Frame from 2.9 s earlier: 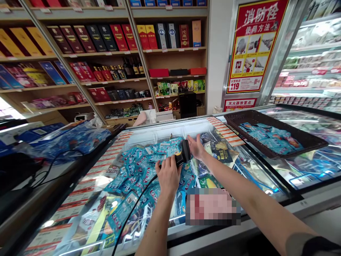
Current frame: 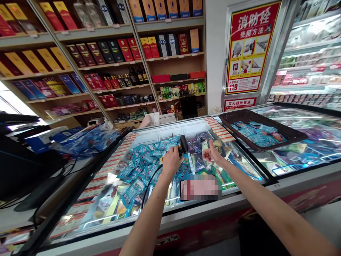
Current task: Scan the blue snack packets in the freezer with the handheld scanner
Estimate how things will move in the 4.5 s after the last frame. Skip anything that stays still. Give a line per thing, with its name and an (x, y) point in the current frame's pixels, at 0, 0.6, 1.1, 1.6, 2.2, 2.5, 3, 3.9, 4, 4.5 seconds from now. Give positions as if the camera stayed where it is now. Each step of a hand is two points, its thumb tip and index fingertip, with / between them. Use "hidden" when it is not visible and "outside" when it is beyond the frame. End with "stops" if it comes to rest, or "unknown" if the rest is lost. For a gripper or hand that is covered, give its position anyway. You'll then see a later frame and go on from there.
black and yellow handheld barcode scanner: (180, 149) (162, 144) (167, 147) (179, 153) (182, 156) (184, 156) (184, 157) (184, 156) (183, 156) (163, 146)
blue snack packet: hidden (182, 164) (193, 148) (198, 144) (199, 143) (199, 143) (199, 144) (199, 143) (201, 143) (211, 144)
left hand: (181, 155)/(178, 147) (167, 150)/(160, 143) (168, 154)/(164, 147) (175, 159)/(176, 151) (178, 161)/(178, 155) (179, 162)/(179, 156) (180, 162)/(179, 157) (180, 162)/(179, 156) (179, 161)/(178, 155) (165, 151)/(160, 148)
right hand: (210, 141)/(204, 159) (185, 167)/(189, 162) (197, 146)/(200, 145) (203, 142)/(204, 140) (204, 141)/(205, 139) (204, 142)/(205, 140) (204, 142)/(205, 140) (205, 142)/(205, 140) (207, 142)/(207, 139) (209, 145)/(211, 142)

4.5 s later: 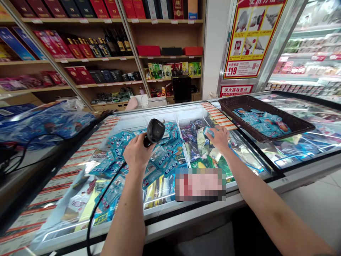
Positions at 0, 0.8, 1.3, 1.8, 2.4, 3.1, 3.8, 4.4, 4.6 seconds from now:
black and yellow handheld barcode scanner: (152, 134) (154, 136) (156, 138) (157, 139) (165, 142) (170, 145) (166, 142) (160, 140) (158, 139)
blue snack packet: hidden (175, 144) (175, 144) (177, 143) (188, 129) (188, 128) (207, 132) (209, 133) (210, 132)
left hand: (154, 141)/(148, 136) (154, 144)/(149, 137) (155, 145)/(150, 138) (156, 147)/(152, 139) (160, 149)/(160, 141) (166, 152)/(166, 144) (163, 149)/(162, 142) (157, 148)/(154, 142) (156, 148)/(153, 142)
right hand: (208, 134)/(210, 130) (181, 136)/(183, 141) (181, 138)/(183, 139) (182, 138)/(185, 139) (197, 131)/(199, 127) (197, 130)/(194, 130) (213, 132)/(210, 132) (211, 135)/(209, 132) (200, 139)/(197, 132)

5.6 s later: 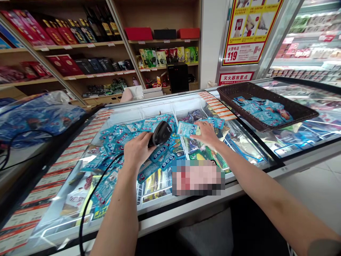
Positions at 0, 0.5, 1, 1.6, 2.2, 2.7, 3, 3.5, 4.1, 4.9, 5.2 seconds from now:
black and yellow handheld barcode scanner: (159, 136) (167, 141) (169, 142) (168, 141) (161, 136) (155, 134) (145, 131) (145, 131) (153, 133) (167, 139) (168, 139)
blue snack packet: (187, 129) (192, 126) (191, 126) (196, 124) (205, 125) (205, 125) (205, 124) (205, 124) hidden hidden hidden
blue snack packet: hidden hidden hidden hidden hidden hidden hidden (170, 129) (184, 125) (191, 119) (191, 119)
left hand: (156, 143)/(153, 135) (162, 147)/(162, 140) (163, 148)/(164, 141) (162, 147)/(162, 140) (157, 144)/(156, 135) (152, 143)/(149, 135) (146, 139)/(140, 133) (145, 140)/(139, 133) (151, 142)/(148, 133) (162, 145)/(161, 137) (163, 146)/(162, 138)
right hand: (191, 135)/(194, 125) (198, 126)/(199, 120) (198, 126)/(198, 120) (202, 125)/(202, 118) (211, 125)/(210, 119) (205, 129)/(204, 122) (193, 131)/(191, 127) (172, 129)/(177, 134) (192, 125)/(192, 125) (199, 121)/(201, 121) (199, 122)/(200, 121)

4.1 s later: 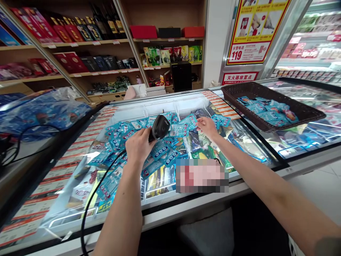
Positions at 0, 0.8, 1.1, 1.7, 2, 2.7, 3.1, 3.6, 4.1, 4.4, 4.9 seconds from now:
black and yellow handheld barcode scanner: (158, 130) (171, 136) (172, 136) (173, 137) (170, 135) (162, 131) (161, 131) (162, 131) (165, 133) (170, 136) (173, 138)
blue snack packet: (189, 123) (196, 117) (195, 117) (196, 117) (199, 116) (206, 121) (207, 121) (207, 121) hidden hidden hidden
blue snack packet: hidden hidden hidden hidden (184, 140) (184, 140) (184, 140) (185, 138) (193, 123) stops
left hand: (156, 139)/(152, 130) (166, 142)/(166, 134) (167, 143)/(167, 135) (167, 143)/(167, 135) (166, 142)/(165, 134) (159, 140)/(156, 133) (159, 139)/(156, 132) (159, 139)/(156, 133) (161, 140)/(160, 133) (164, 143)/(165, 135) (167, 144)/(167, 136)
right hand: (196, 124)/(196, 123) (204, 120)/(205, 119) (203, 120)/(204, 119) (203, 120)/(204, 120) (206, 119)/(207, 118) (200, 128)/(201, 125) (195, 130)/(196, 127) (187, 146)/(188, 134) (198, 127)/(196, 118) (201, 125)/(199, 117) (202, 124)/(198, 116)

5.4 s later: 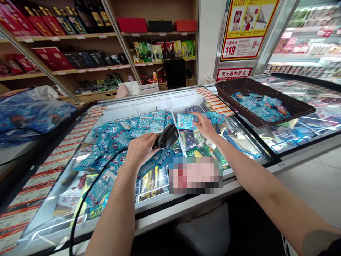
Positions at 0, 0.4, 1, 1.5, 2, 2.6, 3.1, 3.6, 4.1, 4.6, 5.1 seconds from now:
black and yellow handheld barcode scanner: (166, 138) (166, 138) (156, 132) (148, 129) (142, 128) (146, 128) (159, 135) (163, 137) stops
blue snack packet: (186, 122) (186, 122) (191, 121) (194, 121) (197, 121) hidden hidden hidden hidden hidden hidden
blue snack packet: hidden hidden hidden hidden (170, 131) (178, 129) (186, 117) stops
left hand: (160, 145)/(160, 137) (160, 145)/(160, 137) (152, 141)/(150, 133) (147, 138)/(141, 131) (142, 137)/(136, 132) (145, 138)/(139, 131) (154, 142)/(153, 134) (157, 144)/(157, 135) stops
right hand: (195, 123)/(191, 115) (195, 123)/(191, 115) (198, 122)/(196, 114) (194, 127)/(191, 124) (180, 127)/(176, 126) (182, 125)/(184, 122) (191, 118)/(193, 116) (192, 120)/(193, 118) (192, 121)/(192, 118) (190, 120)/(192, 118) (193, 118)/(194, 116)

